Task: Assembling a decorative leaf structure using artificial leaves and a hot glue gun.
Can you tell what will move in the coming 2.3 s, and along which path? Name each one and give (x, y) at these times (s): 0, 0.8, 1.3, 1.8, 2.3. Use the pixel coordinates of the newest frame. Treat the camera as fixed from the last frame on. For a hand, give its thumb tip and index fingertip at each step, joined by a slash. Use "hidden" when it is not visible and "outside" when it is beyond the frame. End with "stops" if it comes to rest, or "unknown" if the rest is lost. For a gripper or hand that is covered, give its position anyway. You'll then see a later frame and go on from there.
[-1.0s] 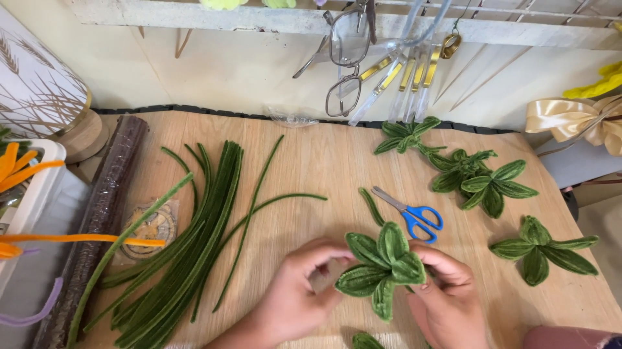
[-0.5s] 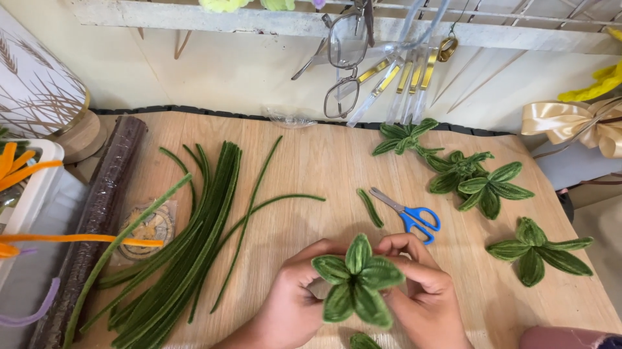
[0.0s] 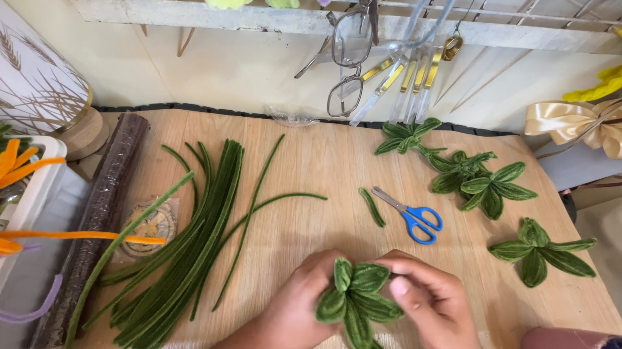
green pipe-cleaner leaf cluster: (352, 295) (353, 318) (354, 322) (366, 330) (364, 332)
left hand: (359, 297)/(347, 289) (363, 314)/(353, 311) (368, 325)/(356, 313) (368, 318)/(355, 312) (370, 327)/(375, 313)
right hand: (391, 283)/(369, 270) (346, 325)/(343, 269) (333, 293)/(325, 270) (369, 309)/(358, 258) (362, 324)/(341, 272)

